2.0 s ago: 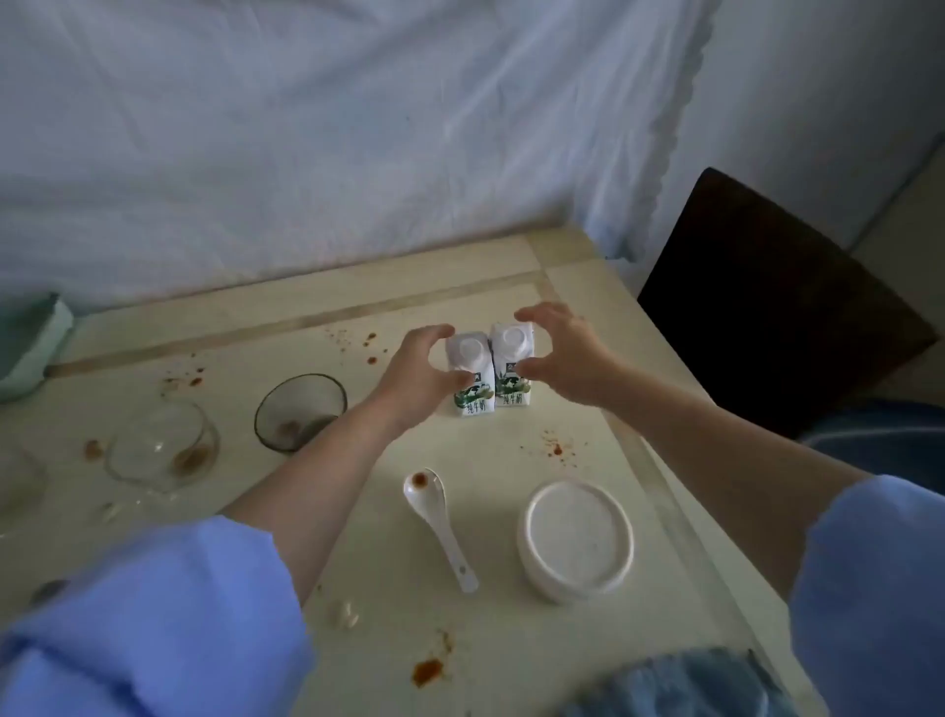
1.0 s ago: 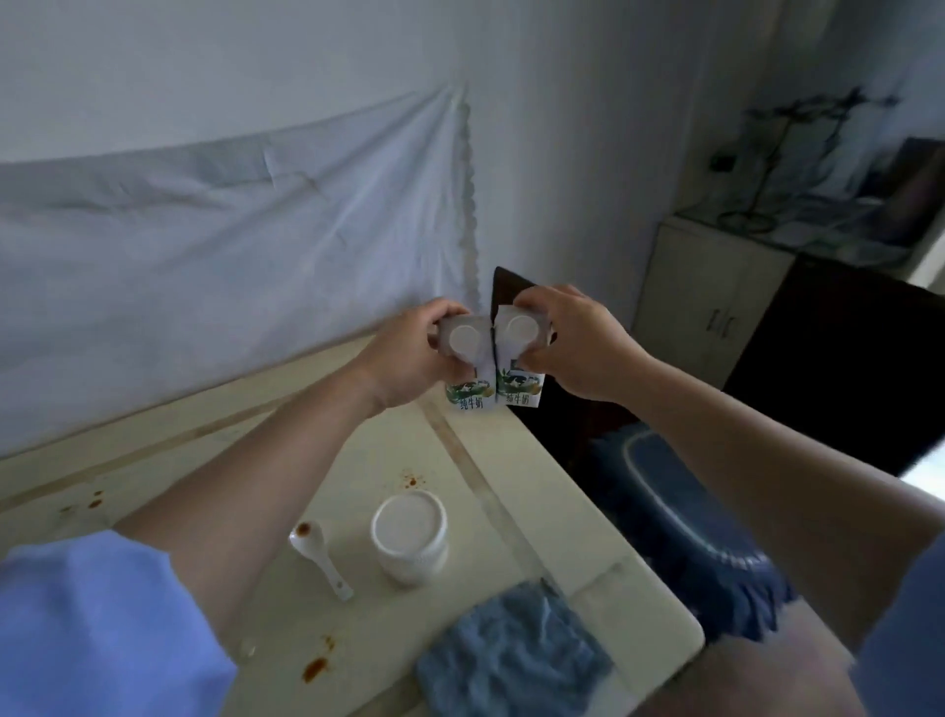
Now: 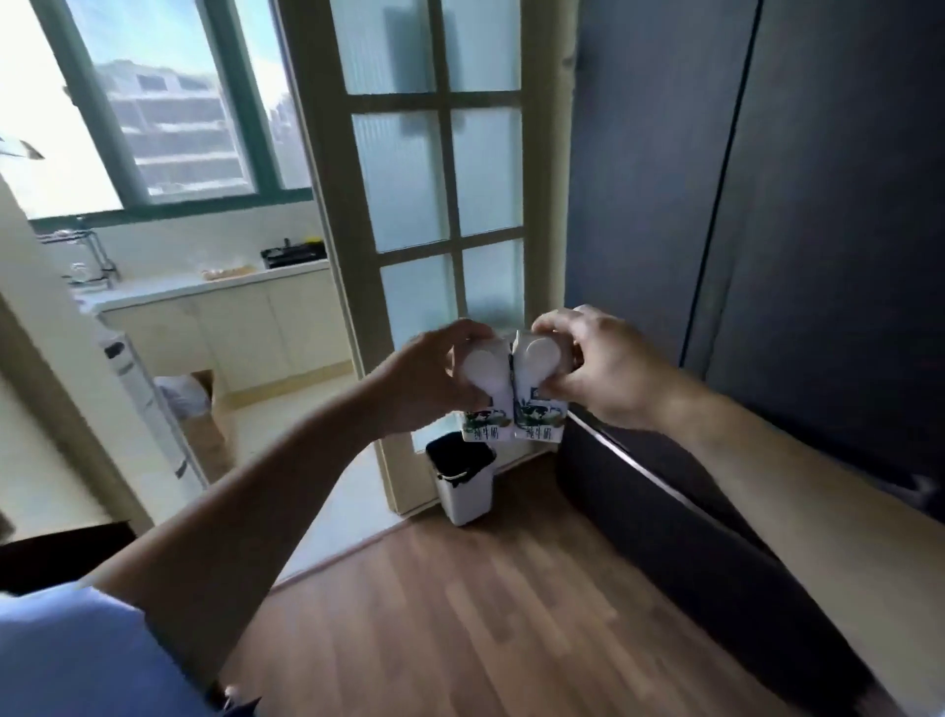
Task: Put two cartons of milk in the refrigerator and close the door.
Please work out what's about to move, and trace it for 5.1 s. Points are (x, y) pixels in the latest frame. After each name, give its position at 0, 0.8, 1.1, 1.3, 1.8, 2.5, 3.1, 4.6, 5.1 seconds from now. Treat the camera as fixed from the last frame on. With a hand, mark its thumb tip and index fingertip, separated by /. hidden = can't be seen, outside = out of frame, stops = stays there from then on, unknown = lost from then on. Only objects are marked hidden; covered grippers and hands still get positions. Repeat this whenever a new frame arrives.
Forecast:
white milk carton: (486, 390) (641, 319) (655, 313) (659, 320) (682, 336) (644, 301) (585, 233) (762, 151) (890, 125)
white milk carton: (540, 387) (677, 312) (689, 310) (691, 319) (712, 339) (671, 302) (610, 229) (801, 146) (937, 117)
dark refrigerator door: (842, 251) (842, 251) (842, 251) (842, 251) (860, 293) (850, 257) (769, 189) outside outside
left hand: (484, 404)/(496, 340) (668, 304)/(679, 279) (679, 302)/(693, 283) (680, 312)/(698, 294) (700, 332)/(719, 318) (661, 299)/(680, 278) (592, 226)/(606, 200) (773, 141)/(782, 111) (902, 108)/(902, 88)
right hand: (534, 380)/(527, 326) (684, 303)/(680, 279) (735, 316)/(725, 312) (732, 356)/(726, 352) (744, 387)/(741, 384) (703, 349)/(704, 347) (597, 226)/(623, 204) (798, 138)/(834, 107) (933, 106)/outside

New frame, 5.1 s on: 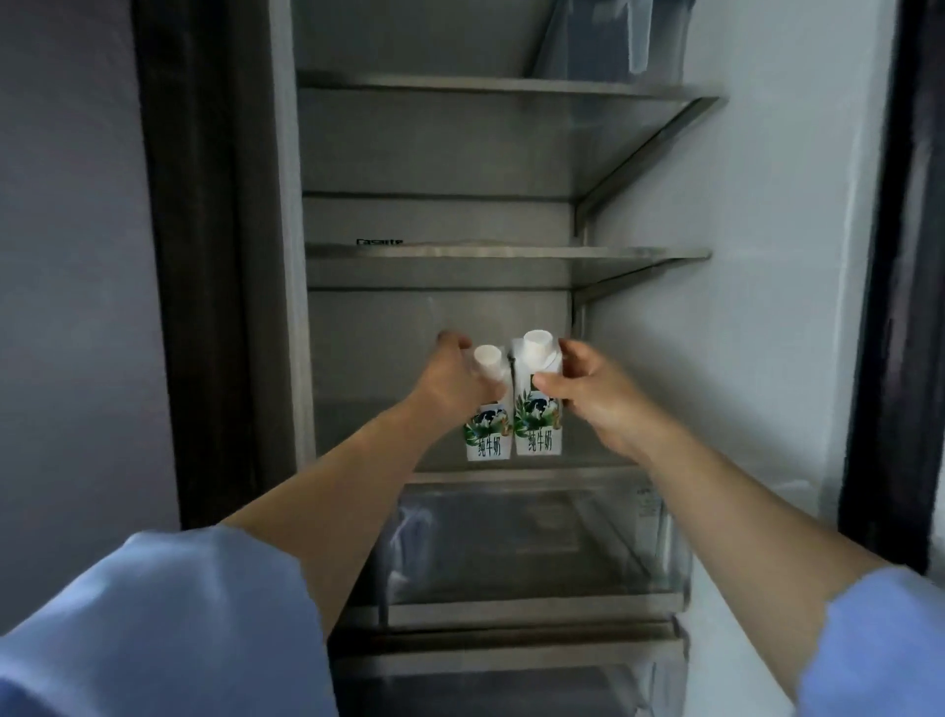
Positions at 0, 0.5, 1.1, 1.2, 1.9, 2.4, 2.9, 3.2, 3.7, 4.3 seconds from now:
dark refrigerator door: (904, 325) (904, 325) (904, 325) (904, 325) (904, 325) (904, 325) outside (924, 395) (616, 347) (631, 368)
left hand: (497, 383)/(474, 350) (489, 399)/(469, 354) (485, 416)/(458, 366) (484, 404)/(457, 358) (541, 448)/(591, 375) unknown
right hand: (529, 381)/(537, 345) (522, 390)/(532, 365) (522, 407)/(547, 367) (528, 394)/(552, 361) (678, 440)/(655, 348) unknown

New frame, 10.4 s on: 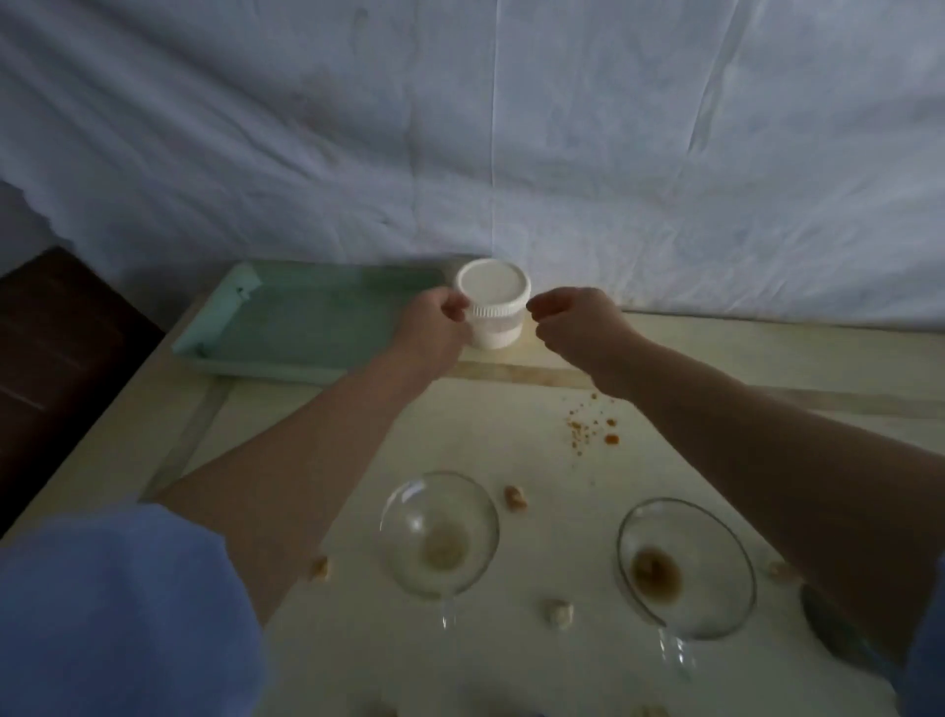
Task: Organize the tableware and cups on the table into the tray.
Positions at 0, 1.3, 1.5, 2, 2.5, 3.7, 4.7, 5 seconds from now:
metal spoon: hidden outside outside (475, 675) (440, 637) (445, 590) stops
patterned ceramic spoon: hidden outside outside (734, 633) (705, 622) (727, 625) stops
stained white ceramic spoon: outside outside outside outside outside outside (914, 645) outside
left hand: (466, 325)/(474, 305) outside (499, 639)/(522, 696) (440, 595)/(447, 623) (456, 584)/(446, 616) outside outside outside
right hand: (545, 329)/(527, 302) outside outside (720, 633)/(758, 672) (719, 606)/(733, 627) outside outside outside

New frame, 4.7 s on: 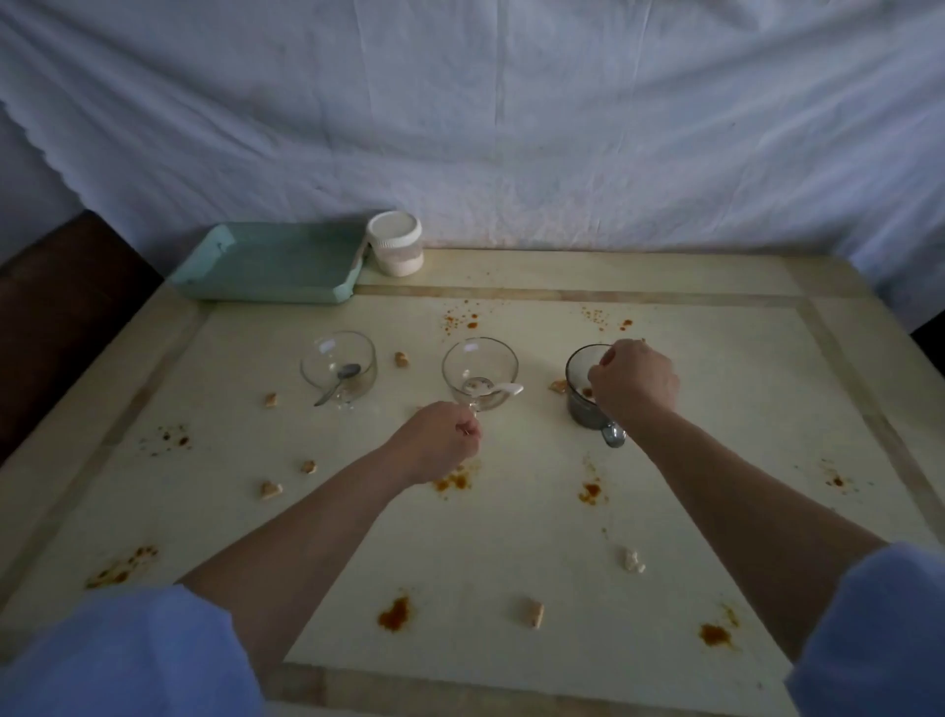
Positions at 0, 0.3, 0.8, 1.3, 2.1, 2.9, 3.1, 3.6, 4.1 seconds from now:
metal spoon: (337, 383) (337, 383) (337, 383) (334, 375) (164, 219) (216, 248) stops
patterned ceramic spoon: (490, 389) (490, 389) (490, 389) (451, 330) (265, 203) (286, 232) (291, 238) stops
stained white ceramic spoon: (594, 392) (617, 398) stops
clear glass cup: (340, 365) (340, 365) (340, 365) (335, 364) (180, 217) (219, 241) stops
clear glass cup: (480, 373) (480, 373) (484, 368) (439, 339) (255, 214) (276, 238) stops
left hand: (474, 438)/(479, 446) (412, 444)/(418, 453) (335, 422)/(329, 418) (337, 386)/(343, 400) (174, 225)/(181, 235) (224, 256)/(231, 261) (225, 264)/(231, 264) (351, 309)/(356, 311) (565, 380)/(572, 382)
right hand: (612, 373)/(609, 373) (474, 431)/(474, 430) (473, 391)/(460, 409) (441, 361)/(428, 385) (259, 221)/(253, 240) (278, 256)/(277, 269) (279, 254)/(282, 260) (371, 314)/(365, 314) (614, 431)/(622, 428)

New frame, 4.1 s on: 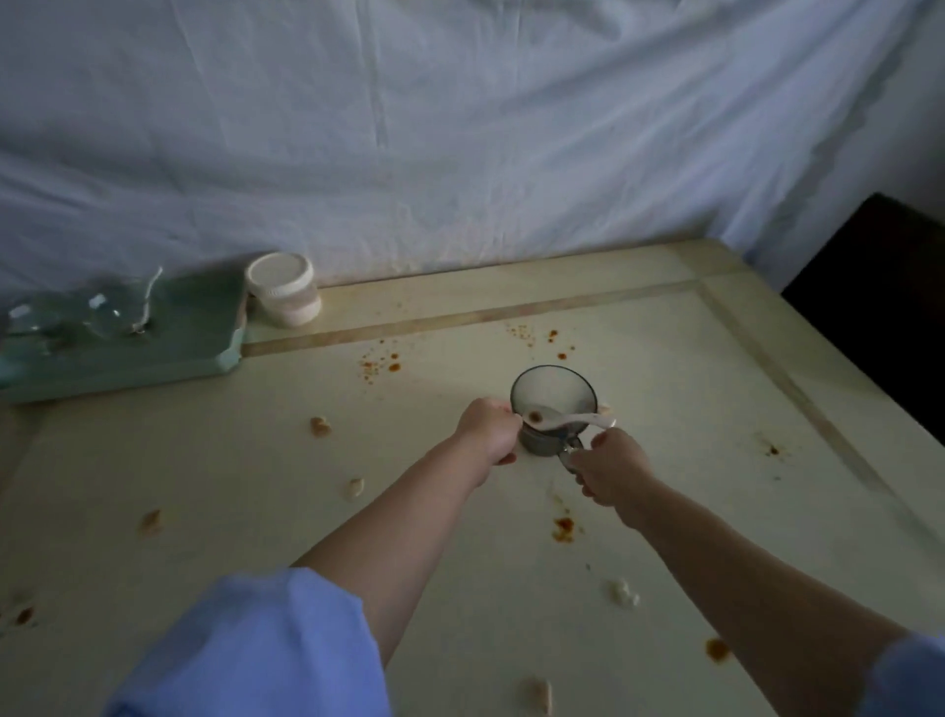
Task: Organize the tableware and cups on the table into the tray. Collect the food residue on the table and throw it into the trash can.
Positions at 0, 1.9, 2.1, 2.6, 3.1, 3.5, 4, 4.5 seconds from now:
stained white ceramic spoon: (565, 420) (206, 293) stops
smoky gray glass mug: (554, 409) (196, 295) stops
bread scrap: (152, 520) (152, 520) (152, 520) (197, 508) (243, 496) hidden hidden hidden
bread scrap: (320, 426) (320, 426) (320, 426) (320, 426) (317, 420) (316, 479) (293, 519) (263, 569)
left hand: (515, 418)/(525, 421) (130, 365)/(131, 356) (144, 435)/(150, 432) (177, 505)/(178, 503) (261, 469)/(261, 467) (252, 578)/(223, 569) (208, 568)/(195, 589) (189, 624)/(157, 625)
right hand: (576, 458)/(582, 454) (180, 338)/(171, 329) (155, 377)/(143, 377) (330, 430)/(319, 432) (316, 425)/(315, 421) (301, 468)/(300, 467) (350, 503)/(349, 490) (242, 565)/(238, 563)

